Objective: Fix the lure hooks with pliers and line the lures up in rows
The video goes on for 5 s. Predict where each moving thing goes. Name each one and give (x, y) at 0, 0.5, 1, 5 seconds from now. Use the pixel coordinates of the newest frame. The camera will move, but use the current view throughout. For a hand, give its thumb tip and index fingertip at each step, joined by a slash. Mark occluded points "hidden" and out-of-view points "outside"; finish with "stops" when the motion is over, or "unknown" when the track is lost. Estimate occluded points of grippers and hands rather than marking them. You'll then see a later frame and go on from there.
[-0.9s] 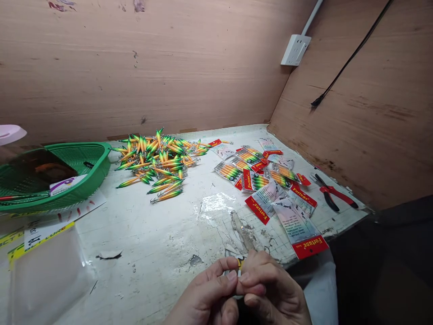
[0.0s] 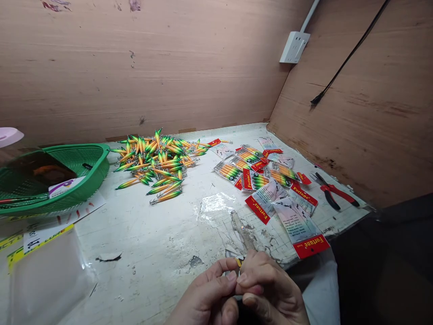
left hand: (237, 273)/(240, 275) (238, 273)/(238, 270) (238, 271)/(240, 274) (131, 259)/(138, 258)

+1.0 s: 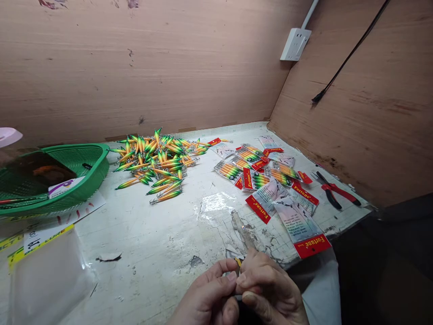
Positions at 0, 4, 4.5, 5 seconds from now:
red-topped Fortune lure packet: (302, 227) (302, 227) (302, 227) (314, 228)
left hand: (238, 272)/(241, 275) (130, 260)/(137, 259) unknown

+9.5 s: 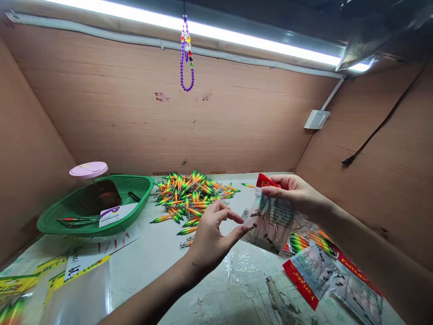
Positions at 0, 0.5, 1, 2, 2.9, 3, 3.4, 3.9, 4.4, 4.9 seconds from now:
clear lure packet with red header: (271, 218) (265, 205) (256, 203) (243, 152) hidden hidden hidden hidden hidden hidden
clear lure packet with red header: hidden hidden hidden (259, 222) (282, 214) (274, 224) (270, 232) (271, 233) (274, 241) (276, 240)
left hand: (246, 225)/(243, 226) (234, 221)/(237, 224) (254, 223)/(252, 227) (230, 242)/(222, 245) (257, 210)/(259, 212) (260, 213)/(259, 215) (251, 213)/(255, 211) (242, 226)/(242, 230) (249, 239)/(252, 239) (255, 238)/(250, 245)
right hand: (261, 192)/(258, 194) (260, 177)/(261, 184) (251, 182)/(248, 183) (240, 141)/(243, 139) (285, 227)/(282, 211) (275, 230)/(272, 211) (265, 222)/(272, 230) (273, 219)/(277, 227) (274, 222)/(284, 228) (274, 219)/(287, 220)

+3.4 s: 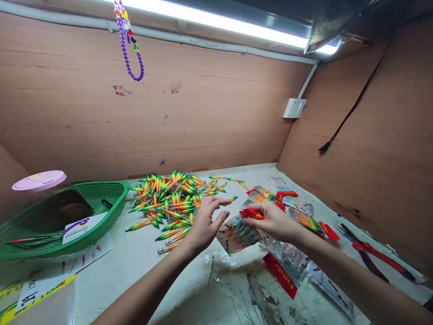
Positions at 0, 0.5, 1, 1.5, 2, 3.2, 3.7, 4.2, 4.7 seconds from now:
clear lure packet with red header: (241, 231) (243, 231) (245, 240) (245, 240) (233, 188) hidden hidden hidden hidden
packet of green-orange lures: (260, 197) (260, 197) (260, 197) (260, 197) (260, 197) (254, 204) (265, 204) (255, 215) (245, 206)
left hand: (227, 211)/(232, 208) (220, 225)/(220, 228) (226, 238)/(228, 237) (228, 238)/(225, 245) (210, 211)/(214, 203) (201, 239)/(205, 244) (215, 237)/(217, 235) (235, 229)/(234, 226) (209, 218)/(216, 211)
right hand: (239, 220)/(248, 226) (245, 216)/(254, 222) (246, 220)/(260, 223) (247, 215)/(262, 214) (238, 176)/(237, 178) (255, 210)/(253, 203) (277, 196)/(280, 198) (265, 199)/(261, 191) (248, 198)/(254, 197)

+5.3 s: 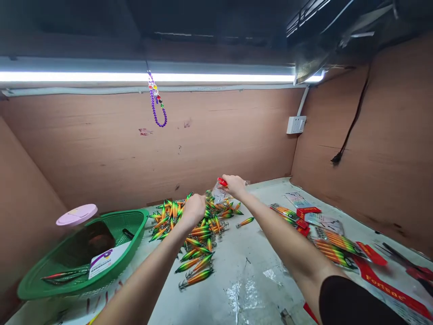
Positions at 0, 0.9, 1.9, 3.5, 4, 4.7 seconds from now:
red-topped Fortune lure packet: (392, 293) (392, 293) (392, 293) (392, 293) (392, 293) (373, 302)
red-topped Fortune lure packet: (327, 299) (334, 298) (283, 273) hidden hidden hidden
left hand: (207, 194)/(205, 197) (308, 294)/(312, 296) (253, 256)/(250, 260) unknown
right hand: (218, 183)/(219, 177) (346, 255)/(338, 252) (302, 278)/(309, 289) (432, 320)/outside (376, 280)/(373, 273) (393, 296)/(401, 297)

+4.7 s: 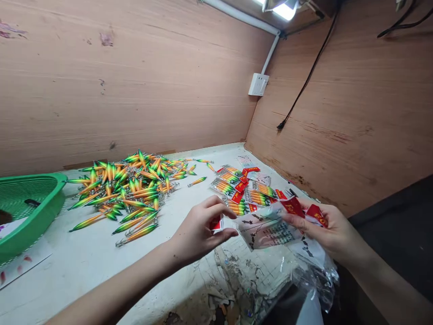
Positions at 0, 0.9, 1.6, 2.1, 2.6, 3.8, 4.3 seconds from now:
red-topped Fortune lure packet: (269, 226) (232, 188) (199, 181) (195, 188) (183, 140) hidden hidden
packet of green-orange lures: (239, 209) (239, 209) (239, 209) (239, 209) (239, 209) (239, 209) (233, 197)
left hand: (238, 230)/(236, 221) (169, 189)/(166, 200) (177, 201)/(183, 198) (173, 206)/(176, 215) (140, 181)/(142, 188) (205, 195)/(208, 196) (207, 189)/(209, 181)
right hand: (281, 220)/(285, 220) (242, 177)/(249, 184) (199, 169)/(208, 170) unknown

